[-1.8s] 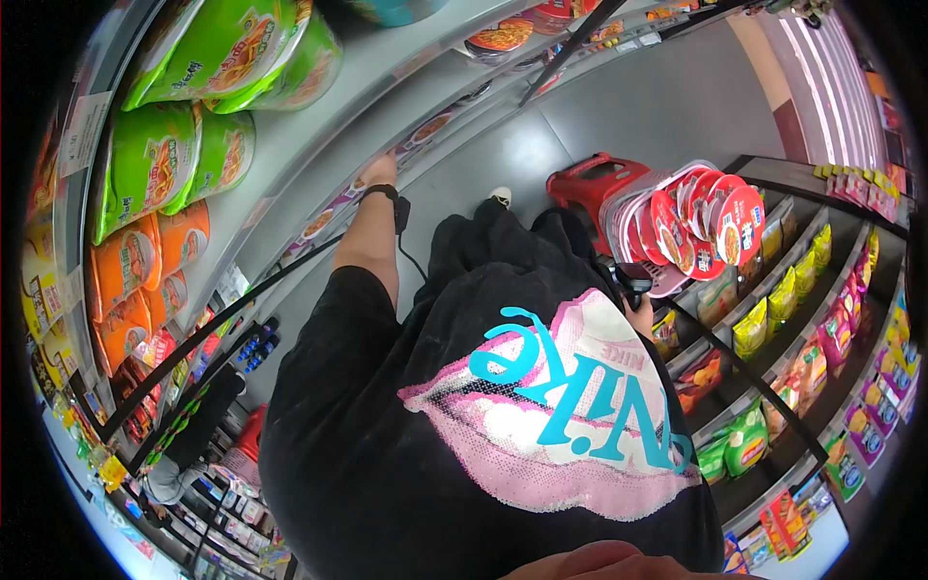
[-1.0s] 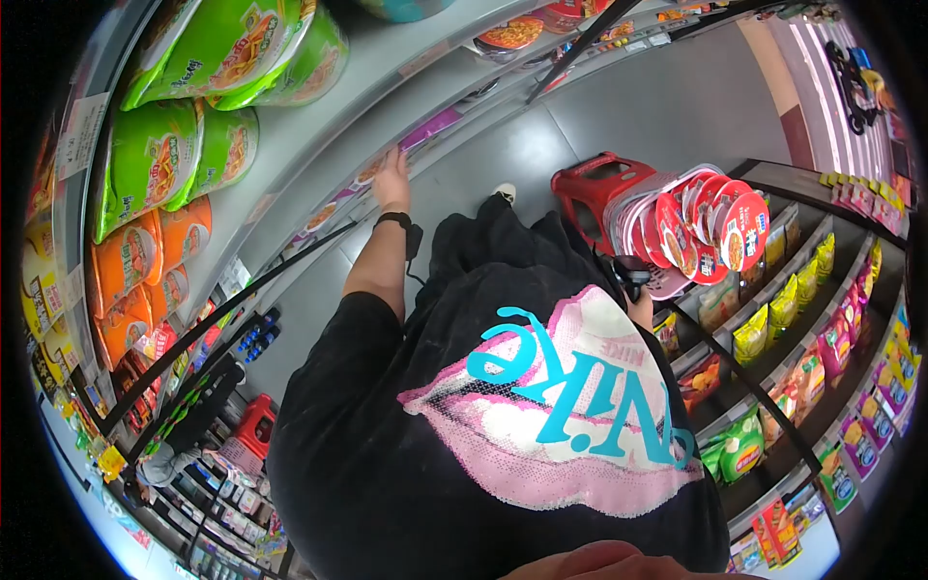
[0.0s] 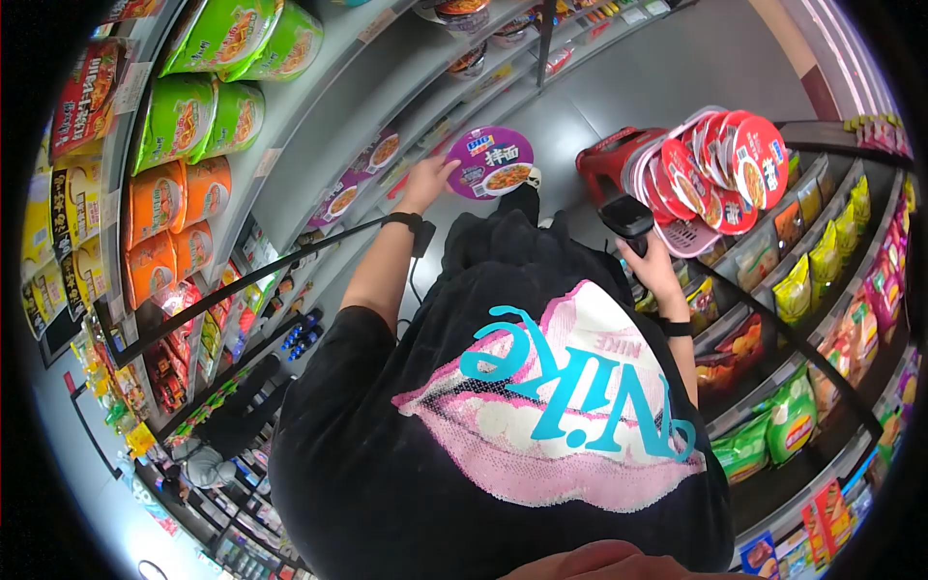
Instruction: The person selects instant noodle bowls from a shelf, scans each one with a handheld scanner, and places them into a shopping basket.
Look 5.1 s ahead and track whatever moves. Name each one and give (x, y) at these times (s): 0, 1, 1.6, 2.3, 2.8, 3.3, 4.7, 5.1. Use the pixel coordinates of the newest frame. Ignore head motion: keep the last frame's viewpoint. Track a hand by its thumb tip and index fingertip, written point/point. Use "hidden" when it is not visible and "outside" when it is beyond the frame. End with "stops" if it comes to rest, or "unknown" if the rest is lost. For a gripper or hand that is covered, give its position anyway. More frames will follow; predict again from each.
black handheld barcode scanner: (628, 220) (609, 247) (581, 183) (603, 175) (603, 173) (602, 175) (600, 188) (599, 189)
purple instant noodle bowl: (489, 162) (381, 96) (355, 66) (359, 37) (364, 28) (363, 30) hidden hidden
left hand: (458, 163)/(456, 164) (351, 125)/(361, 136) (309, 88)/(320, 96) (361, 51)/(352, 30) (362, 42)/(353, 20) (361, 48)/(353, 27) (361, 158)/(349, 168) (370, 168)/(354, 172)
right hand: (620, 245)/(628, 234) (595, 275)/(603, 261) (568, 210)/(577, 201) (586, 197)/(595, 193) (586, 194)/(596, 191) (584, 197)/(595, 193) (586, 210)/(597, 206) (586, 212)/(598, 210)

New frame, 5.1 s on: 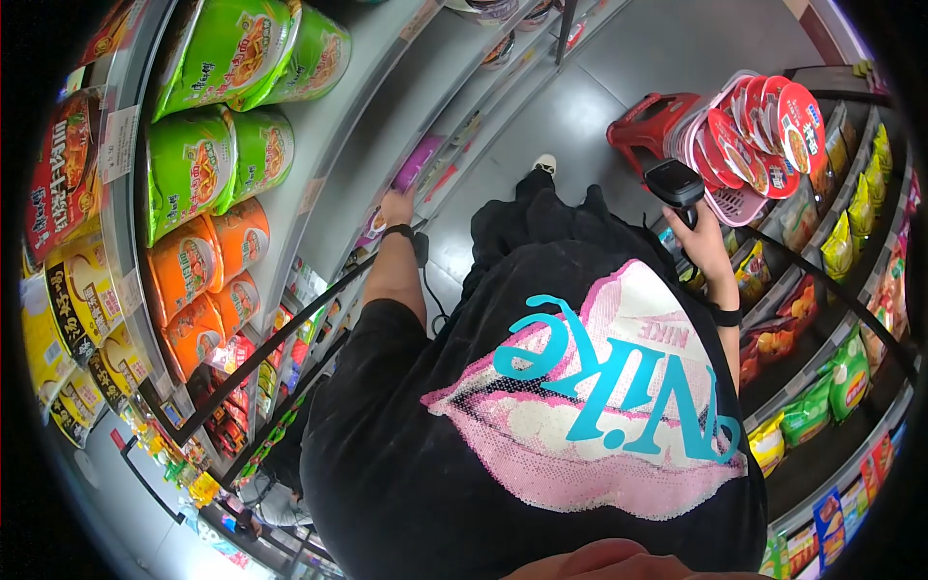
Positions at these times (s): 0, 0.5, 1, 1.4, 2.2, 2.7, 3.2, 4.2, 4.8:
black handheld barcode scanner: (676, 186) (665, 184) (627, 210) (627, 206) (649, 187) stops
purple instant noodle bowl: (418, 162) (425, 161) (501, 148) (511, 139) (390, 58) (378, 54) stops
left hand: (416, 183)/(398, 189) (433, 183)/(403, 178) (475, 150)/(470, 157) (481, 136)/(484, 150) (338, 86)/(353, 88) (346, 93)/(332, 85) (342, 72)/(350, 69) (356, 66)/(371, 71) (364, 67)/(378, 76)
right hand: (667, 211)/(675, 207) (658, 211)/(667, 202) (637, 242)/(635, 217) (636, 241)/(633, 214) (646, 220)/(650, 198) stops

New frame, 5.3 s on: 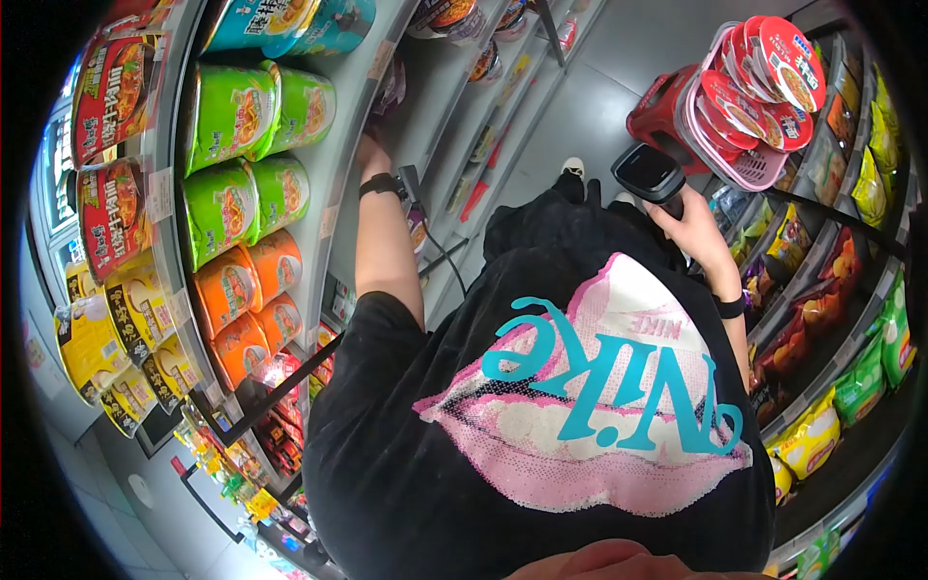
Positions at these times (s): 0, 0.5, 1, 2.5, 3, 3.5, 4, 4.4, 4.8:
black handheld barcode scanner: (650, 175) (659, 185) (676, 217) (583, 295) (580, 297) (606, 289) (643, 272) (664, 259) (684, 246)
purple instant noodle bowl: (416, 228) (416, 228) (416, 228) (427, 241) (432, 233) (424, 248) (470, 269) (450, 252) (417, 204)
left hand: (342, 132)/(357, 126) (354, 120)/(373, 122) (418, 205)/(442, 206) (416, 248)/(408, 247) (421, 248)/(411, 246) (425, 267)/(411, 262) (464, 289)/(438, 277) (445, 277)/(446, 273) (414, 236)/(423, 231)
right hand: (650, 209)/(654, 187) (660, 219)/(664, 197) (678, 252)/(681, 234) (575, 322)/(588, 310) (573, 321)/(588, 308) (600, 316)/(614, 309) (644, 301)/(653, 288) (666, 290)/(672, 274) (684, 278)/(689, 263)

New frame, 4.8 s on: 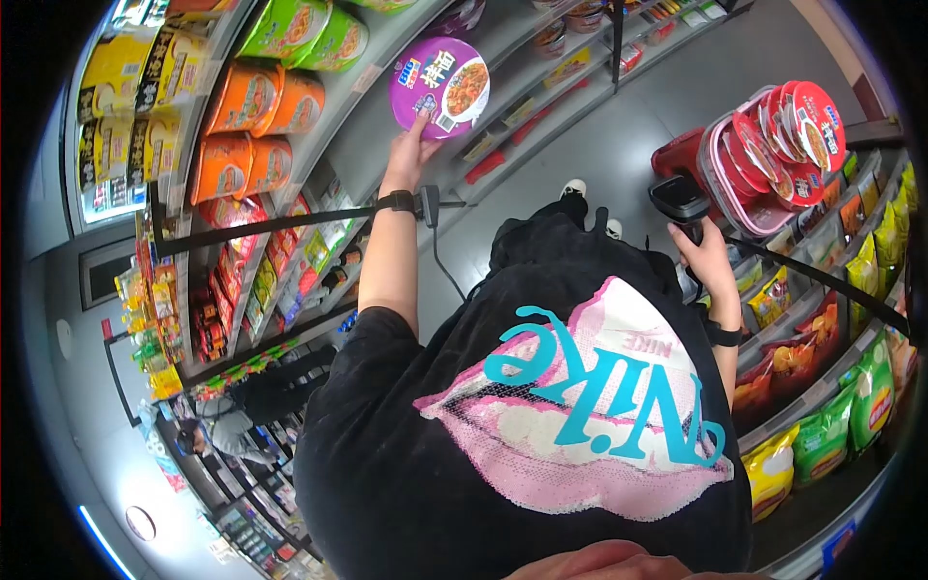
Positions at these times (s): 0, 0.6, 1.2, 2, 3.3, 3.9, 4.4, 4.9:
black handheld barcode scanner: (679, 200) (657, 155) (660, 151) (658, 151) (656, 216) (654, 233) (657, 221) (664, 220)
purple instant noodle bowl: (439, 88) (446, 16) (457, 3) (459, 1) (462, 11) stops
left hand: (424, 112)/(432, 120) (414, 30)/(425, 37) (415, 13)/(419, 10) (421, 3)/outside (493, 52)/(500, 54) (484, 59)/(491, 63) (490, 74)/(503, 82) (487, 92)/(499, 96)
right hand: (672, 229)/(679, 223) (648, 178)/(658, 180) (651, 171)/(660, 172) (649, 171)/(658, 169) (640, 227)/(650, 235) (639, 242)/(649, 251) (644, 232)/(656, 239) (651, 235)/(663, 241)

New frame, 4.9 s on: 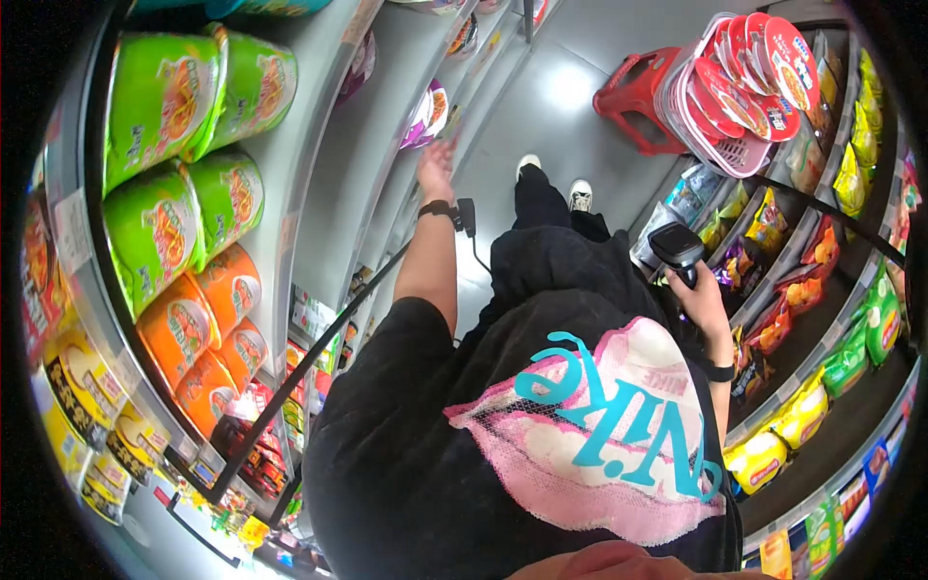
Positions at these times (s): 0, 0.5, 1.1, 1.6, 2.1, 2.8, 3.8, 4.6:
black handheld barcode scanner: (676, 248) (687, 245) (669, 261) (643, 287) (654, 273) (645, 251) (635, 218) (655, 225)
purple instant noodle bowl: (426, 115) (431, 133) (489, 205) (552, 287) (398, 264) (330, 199) (326, 218) (326, 218)
left hand: (424, 147)/(437, 142) (406, 136)/(421, 130) (462, 194)/(476, 200) (503, 249)/(509, 251) (388, 259)/(404, 254) (331, 208)/(348, 204) (454, 188)/(459, 206) (407, 136)/(420, 132)
right hand: (670, 273)/(679, 266) (680, 274)/(689, 265) (669, 297)/(672, 269) (656, 318)/(650, 287) (661, 307)/(660, 276) (652, 287)/(652, 258) (639, 255)/(641, 227) (649, 255)/(660, 242)

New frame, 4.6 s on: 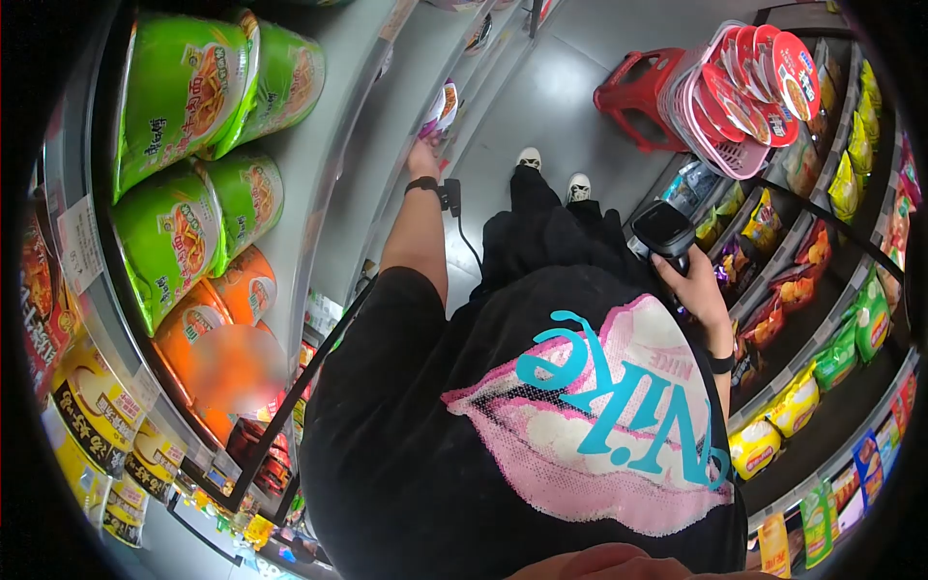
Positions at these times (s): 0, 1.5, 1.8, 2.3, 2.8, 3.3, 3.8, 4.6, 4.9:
black handheld barcode scanner: (664, 232) (663, 253) (671, 242) (672, 232) (665, 226) (658, 220) (652, 219) (649, 231) (649, 228)
purple instant noodle bowl: (436, 113) (387, 190) (321, 197) (322, 161) (324, 156) (328, 160) stops
left hand: (417, 132)/(430, 128) (386, 239)/(412, 232) (314, 237)/(340, 222) (299, 206)/(320, 197) (293, 202)/(314, 194) (307, 199)/(318, 197) (421, 191)/(440, 204) (422, 134)/(441, 140) (420, 126)/(440, 130)
right hand: (658, 260)/(667, 247) (671, 285)/(668, 255) (677, 278)/(675, 249) (677, 267)/(676, 239) unknown

